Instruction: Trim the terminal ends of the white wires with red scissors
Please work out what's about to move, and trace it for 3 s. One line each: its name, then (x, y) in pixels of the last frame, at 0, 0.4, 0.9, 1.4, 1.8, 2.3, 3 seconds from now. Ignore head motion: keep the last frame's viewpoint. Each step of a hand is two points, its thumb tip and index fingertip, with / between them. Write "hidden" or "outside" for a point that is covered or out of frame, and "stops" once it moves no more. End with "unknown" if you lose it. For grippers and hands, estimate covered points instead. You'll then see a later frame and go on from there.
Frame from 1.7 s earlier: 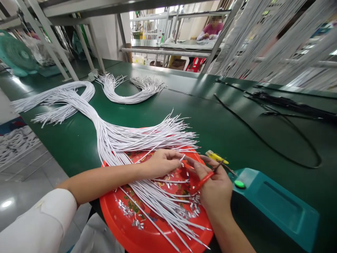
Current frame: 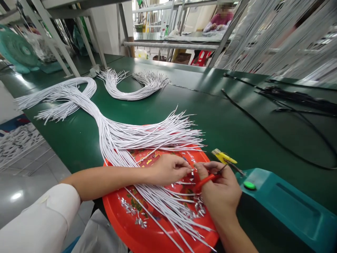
red-handled scissors: (210, 178) (211, 178) (190, 182) (189, 184) (193, 184) (201, 177) (196, 179)
single white wire: (191, 169) (190, 166) (186, 163) (187, 165) (186, 162) (184, 163) (184, 168)
left hand: (191, 170)/(192, 175) (190, 167)/(192, 168) (188, 162)/(191, 166) (188, 165)/(190, 171) (184, 160)/(188, 164) (182, 163)/(182, 171) (175, 172)/(180, 173)
right hand: (197, 163)/(204, 165) (199, 163)/(206, 165) (181, 170)/(183, 170) (182, 172)/(183, 173) (183, 168)/(186, 170) (191, 169)/(190, 163) (189, 172)/(190, 173)

